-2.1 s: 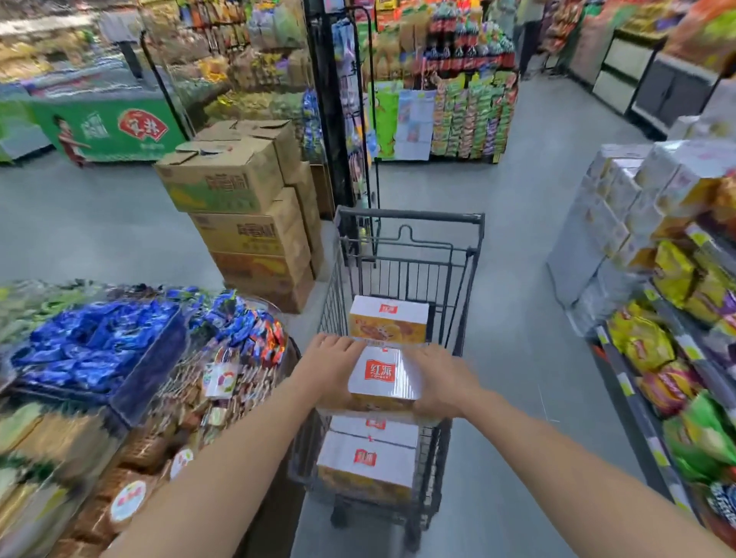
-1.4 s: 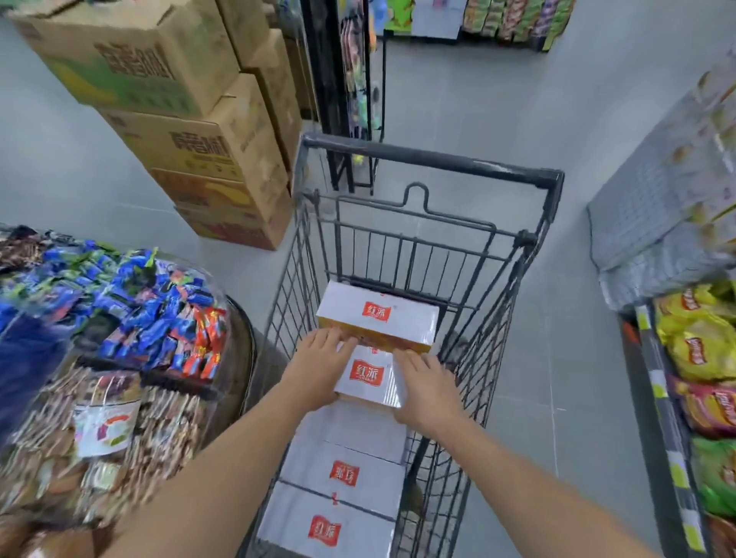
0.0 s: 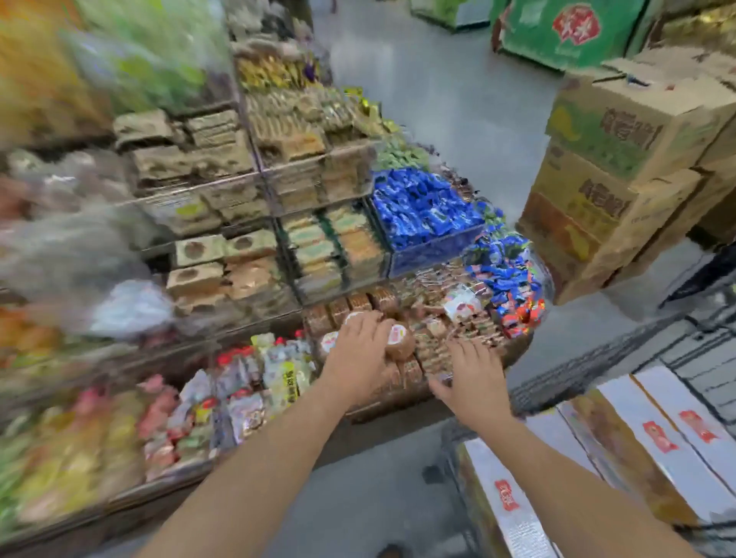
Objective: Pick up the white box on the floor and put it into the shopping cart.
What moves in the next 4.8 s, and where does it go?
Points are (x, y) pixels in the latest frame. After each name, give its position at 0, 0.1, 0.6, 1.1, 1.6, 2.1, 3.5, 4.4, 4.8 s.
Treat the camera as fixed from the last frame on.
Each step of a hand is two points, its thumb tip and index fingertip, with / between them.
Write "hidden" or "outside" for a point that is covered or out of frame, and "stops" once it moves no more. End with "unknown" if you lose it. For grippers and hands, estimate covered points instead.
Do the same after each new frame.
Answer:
left hand: (398, 364)/(389, 318) (343, 384)/(327, 339) outside outside unknown
right hand: (432, 389)/(451, 359) (385, 399)/(400, 369) outside outside outside outside outside outside unknown

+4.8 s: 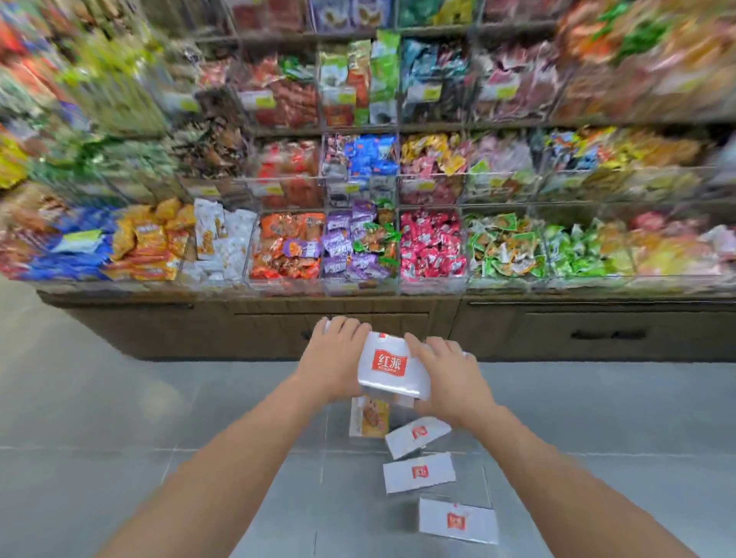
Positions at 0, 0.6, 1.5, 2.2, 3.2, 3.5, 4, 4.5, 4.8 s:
white and yellow snack box with red logo: (390, 366) outside outside outside outside outside outside outside outside
left hand: (375, 377)/(369, 324) outside outside outside outside outside outside outside outside
right hand: (403, 401)/(408, 334) outside outside outside outside outside outside outside outside

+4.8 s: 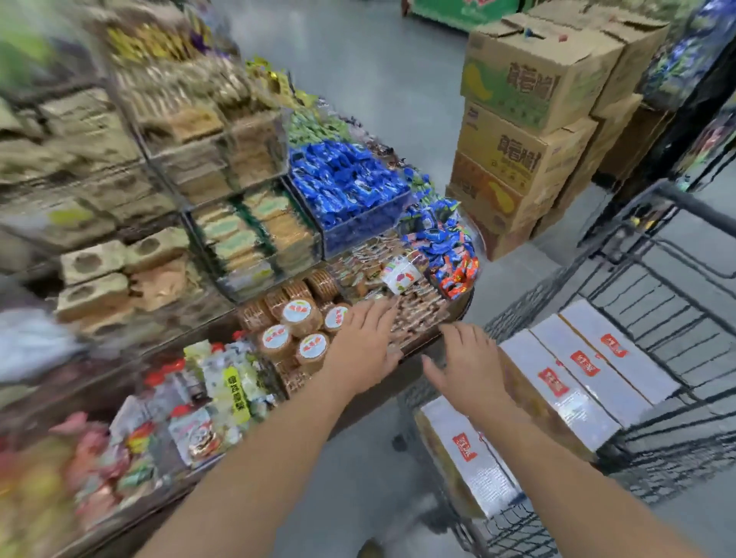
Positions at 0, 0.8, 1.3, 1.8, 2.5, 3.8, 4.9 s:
left hand: (400, 352)/(391, 308) outside unknown
right hand: (426, 361)/(444, 336) outside unknown

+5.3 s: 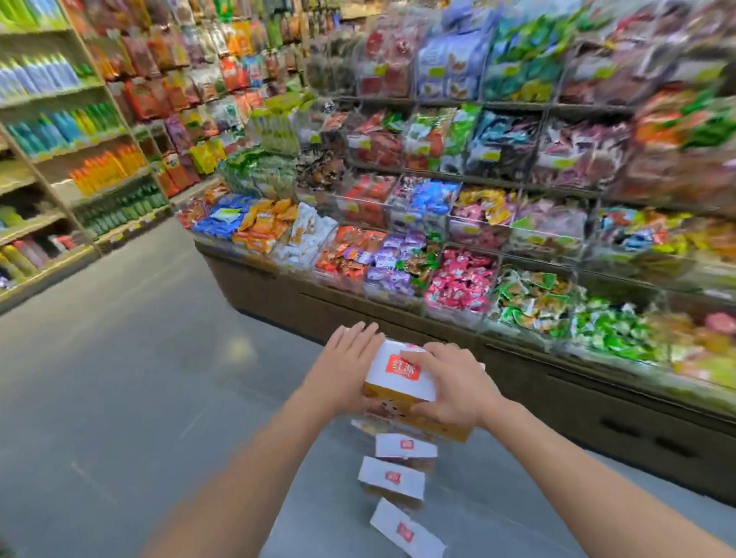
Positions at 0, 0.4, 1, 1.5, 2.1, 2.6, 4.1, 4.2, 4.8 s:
white and yellow snack box with red logo: (403, 382) (710, 403) outside outside outside outside outside outside hidden
left hand: (385, 396)/(381, 329) (674, 423)/(668, 350) outside outside outside outside outside outside outside
right hand: (407, 404)/(401, 348) (709, 427)/(709, 366) outside outside outside outside outside outside outside

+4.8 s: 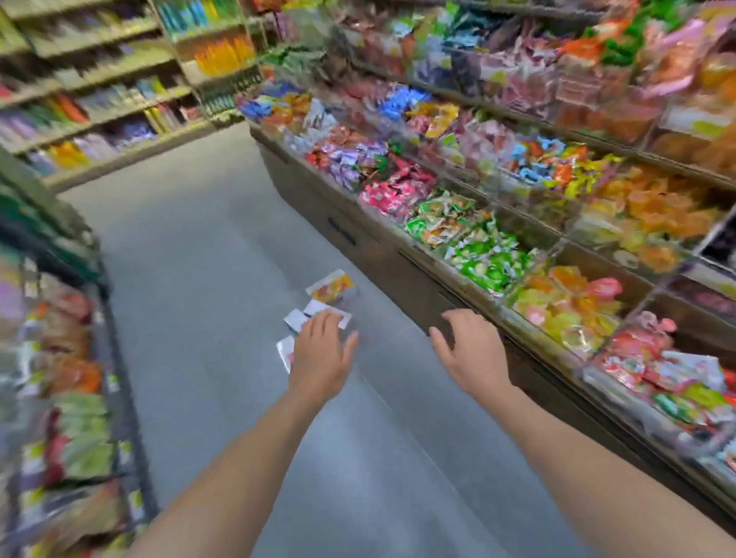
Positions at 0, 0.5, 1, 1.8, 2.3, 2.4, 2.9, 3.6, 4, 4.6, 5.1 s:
white and yellow snack box with red logo: (286, 352) (286, 352) (286, 352) (286, 352) (294, 360) (293, 360) (287, 329) (283, 254) (346, 310) outside outside
left hand: (352, 333)/(339, 324) (238, 316)/(232, 307) (208, 299)/(208, 288) (259, 336)/(273, 318) (283, 353)/(301, 343) (285, 354)/(302, 344) (276, 326)/(294, 312) (266, 256)/(298, 231) (320, 306)/(374, 280) (601, 541)/outside outside
right hand: (435, 331)/(446, 318) (291, 301)/(302, 291) (250, 291)/(265, 281) (271, 339)/(293, 329) (284, 365)/(303, 352) (285, 366)/(302, 354) (276, 337)/(296, 322) (269, 273)/(303, 245) (328, 333)/(382, 304) outside unknown

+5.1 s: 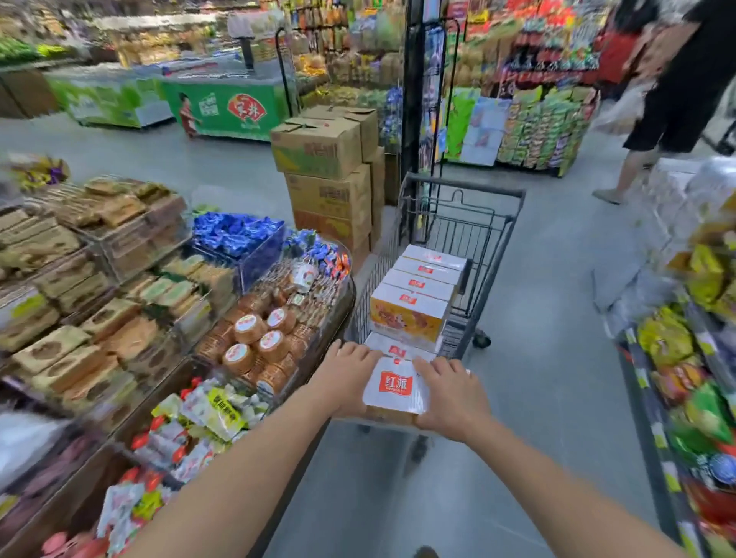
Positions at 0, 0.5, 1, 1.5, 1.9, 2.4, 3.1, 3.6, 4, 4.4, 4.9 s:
white and yellow snack box with red logo: (396, 388) (402, 297) (401, 313) (397, 309) (391, 311) (391, 311) hidden hidden hidden hidden hidden
left hand: (383, 404)/(382, 346) (387, 305)/(394, 272) (385, 313)/(394, 292) (385, 312)/(386, 289) (357, 289)/(346, 275) (249, 331)/(231, 333) unknown
right hand: (409, 412)/(416, 353) (408, 311)/(419, 278) (402, 324)/(417, 299) (392, 312)/(410, 298) (372, 289)/(381, 279) (283, 321)/(287, 310) outside unknown

